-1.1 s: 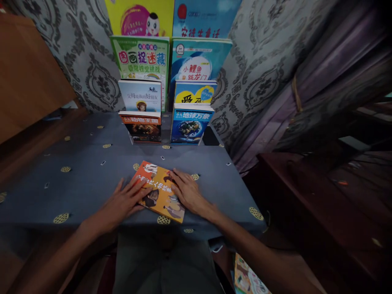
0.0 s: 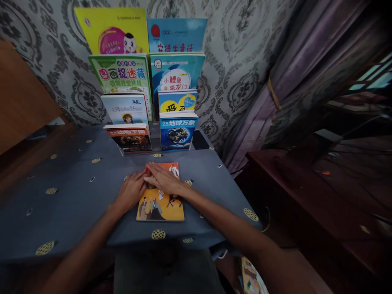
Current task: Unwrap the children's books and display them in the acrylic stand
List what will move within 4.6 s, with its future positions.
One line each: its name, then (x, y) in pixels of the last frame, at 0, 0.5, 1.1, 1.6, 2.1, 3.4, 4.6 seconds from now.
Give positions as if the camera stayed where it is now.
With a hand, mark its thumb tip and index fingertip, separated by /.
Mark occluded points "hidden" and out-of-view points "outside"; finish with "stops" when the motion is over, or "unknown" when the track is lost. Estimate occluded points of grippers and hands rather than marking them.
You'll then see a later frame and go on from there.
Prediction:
orange illustrated paperback book: (161, 192) (160, 191) (160, 191) (159, 190) (161, 190) (152, 177) (153, 188)
left hand: (145, 181)/(151, 175) (146, 181)/(151, 175) (139, 176)/(142, 166) (142, 181)/(145, 170) (158, 209)/(160, 190) (177, 187)/(174, 167) (161, 206)/(165, 186)
right hand: (142, 178)/(145, 166) (160, 173)/(160, 162) (138, 212)/(134, 193) (142, 237)/(138, 209) (174, 201)/(165, 186) (179, 161)/(172, 160) (177, 164)/(171, 167)

